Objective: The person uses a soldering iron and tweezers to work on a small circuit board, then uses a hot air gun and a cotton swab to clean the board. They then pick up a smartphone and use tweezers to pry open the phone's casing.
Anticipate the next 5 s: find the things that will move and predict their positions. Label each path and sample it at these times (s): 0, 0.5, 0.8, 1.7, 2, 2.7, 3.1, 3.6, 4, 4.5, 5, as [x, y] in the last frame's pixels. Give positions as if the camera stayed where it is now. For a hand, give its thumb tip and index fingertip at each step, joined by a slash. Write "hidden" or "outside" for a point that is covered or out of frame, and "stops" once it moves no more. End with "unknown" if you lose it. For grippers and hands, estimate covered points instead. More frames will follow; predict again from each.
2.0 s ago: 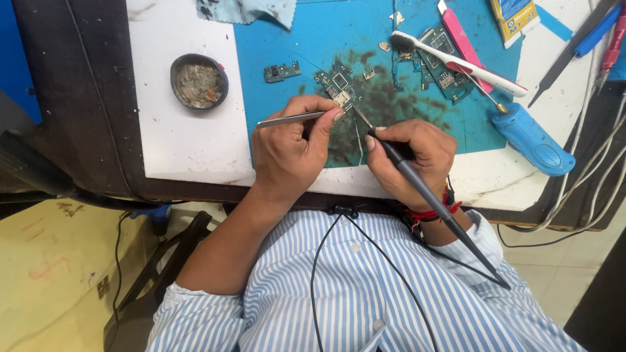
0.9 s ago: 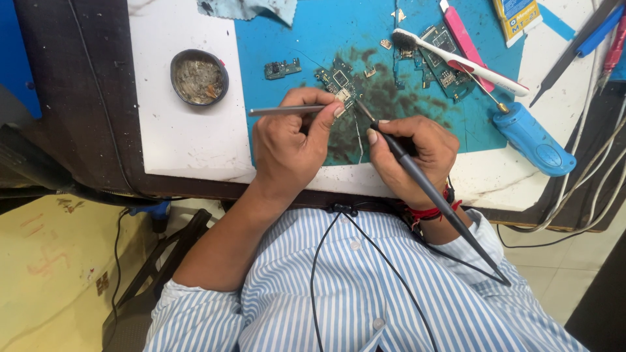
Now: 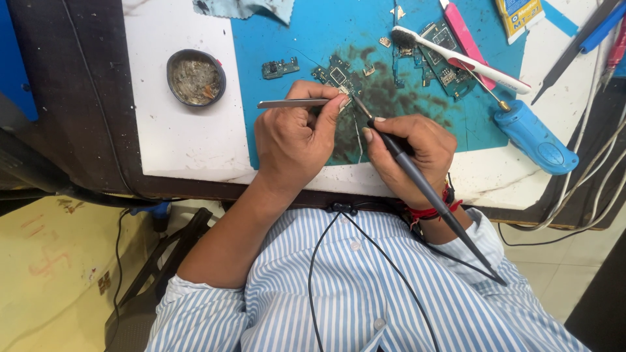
black soldering iron: [412, 171] [412, 174] [420, 170] [403, 197] [477, 140] [418, 198] [475, 176] [427, 163] [425, 167] [419, 165] [414, 166]
right hand: [368, 133]/[379, 123] [369, 132]/[381, 124] [381, 126]/[395, 117] [388, 170]/[378, 160] [413, 117]/[418, 112] [398, 172]/[387, 158] [422, 140]/[420, 147] [379, 126]/[390, 120] [377, 130]/[387, 121] stops

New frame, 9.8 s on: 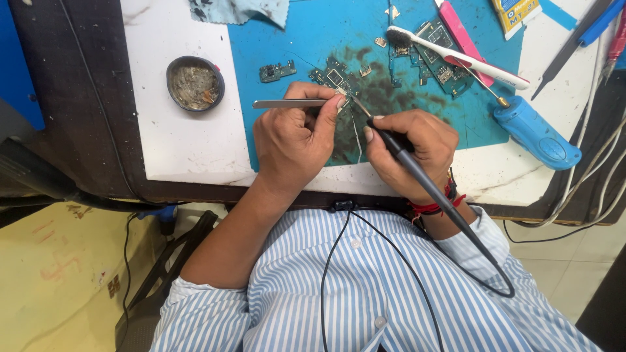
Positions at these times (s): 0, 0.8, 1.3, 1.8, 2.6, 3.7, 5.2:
black soldering iron: [413, 168] [410, 170] [414, 168] [415, 167] [431, 161] [337, 120] [358, 136]
metal tweezers: [293, 103] [294, 103] [294, 103] [294, 103] [297, 100] [135, 167] [105, 104]
L-shaped green circuit board: [334, 82] [334, 82] [334, 82] [334, 82] [334, 82] [320, 89] [322, 94]
left hand: [340, 97]/[330, 97] [340, 96]/[330, 99] [340, 97]/[330, 99] [340, 95]/[330, 97] [345, 95]/[333, 95] [171, 130]/[154, 113] [148, 66]/[137, 61]
right hand: [370, 130]/[380, 121] [366, 135]/[377, 125] [370, 127]/[382, 120] [371, 127]/[382, 119] [390, 119]/[400, 110] [313, 107]/[338, 72] [324, 112]/[346, 85]

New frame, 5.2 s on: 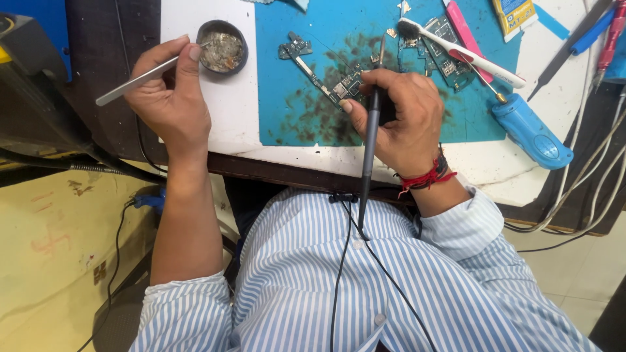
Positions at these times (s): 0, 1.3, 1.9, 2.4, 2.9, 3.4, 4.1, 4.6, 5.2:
black soldering iron: [373, 127] [371, 127] [383, 125] [370, 112] [439, 136] [419, 160] [395, 162] stops
metal tweezers: [152, 74] [163, 68] [163, 85] [260, 98] [290, 92] [275, 109] [287, 115] stops
left hand: [195, 47]/[187, 42] [208, 44]/[201, 42] [204, 55]/[200, 54] [304, 84]/[298, 78] [337, 85]/[332, 77] [318, 100]/[314, 95] [327, 103]/[320, 99] stops
right hand: [344, 103]/[366, 79] [344, 102]/[365, 78] [349, 96]/[370, 75] [350, 99]/[360, 65] [413, 105]/[410, 83] [378, 128]/[390, 117] [355, 135]/[366, 124] stops

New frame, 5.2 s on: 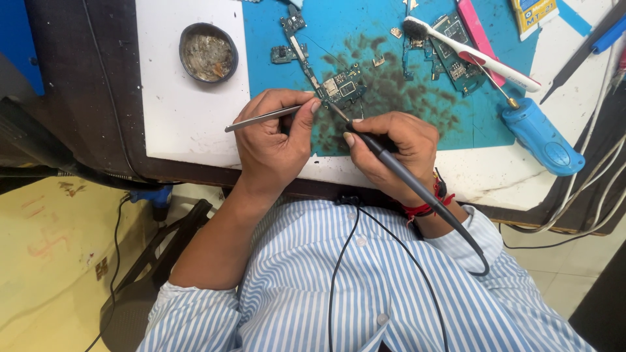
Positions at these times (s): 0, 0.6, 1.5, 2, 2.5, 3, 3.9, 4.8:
metal tweezers: [274, 115] [274, 115] [272, 113] outside [291, 10] [272, 120] stops
left hand: [315, 101]/[309, 98] [316, 100]/[310, 99] [317, 100]/[311, 97] outside [347, 28]/[350, 20] [312, 109]/[307, 100] [314, 104]/[307, 99] [312, 102]/[307, 97]

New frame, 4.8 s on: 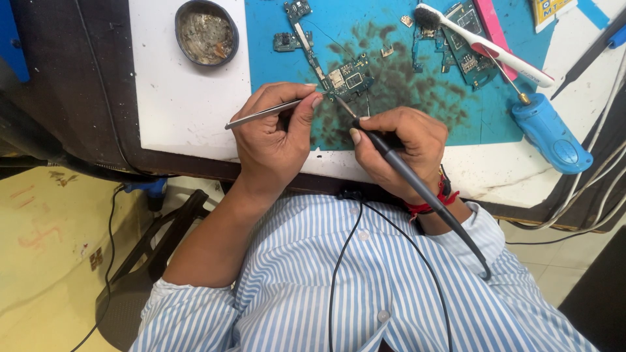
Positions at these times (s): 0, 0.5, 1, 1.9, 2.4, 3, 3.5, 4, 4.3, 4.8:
black soldering iron: [399, 165] [398, 165] [398, 165] [399, 165] [398, 166] [398, 166] [413, 165] [370, 107] [381, 103] [367, 96]
metal tweezers: [274, 110] [274, 110] [274, 110] [274, 109] [274, 109] [274, 108] [273, 106] [254, 107] [252, 113] [251, 123]
L-shaped green circuit board: [344, 77] [344, 77] [344, 77] [344, 77] [344, 77] [344, 77] [344, 77] [342, 72] [346, 64] [340, 63]
left hand: [316, 96]/[311, 90] [317, 96]/[312, 90] [317, 96]/[312, 90] [317, 95]/[312, 89] [317, 95]/[312, 89] [318, 94]/[313, 88] [317, 92]/[312, 86] [298, 90]/[291, 84] [299, 94]/[291, 88] [295, 99]/[285, 91]
right hand: [356, 132]/[365, 123] [354, 131]/[363, 120] [355, 132]/[364, 121] [355, 131]/[364, 120] [354, 131]/[364, 122] [353, 131]/[363, 122] [364, 121]/[373, 102] [327, 95]/[364, 40] [369, 87]/[365, 51] [344, 73]/[354, 39]

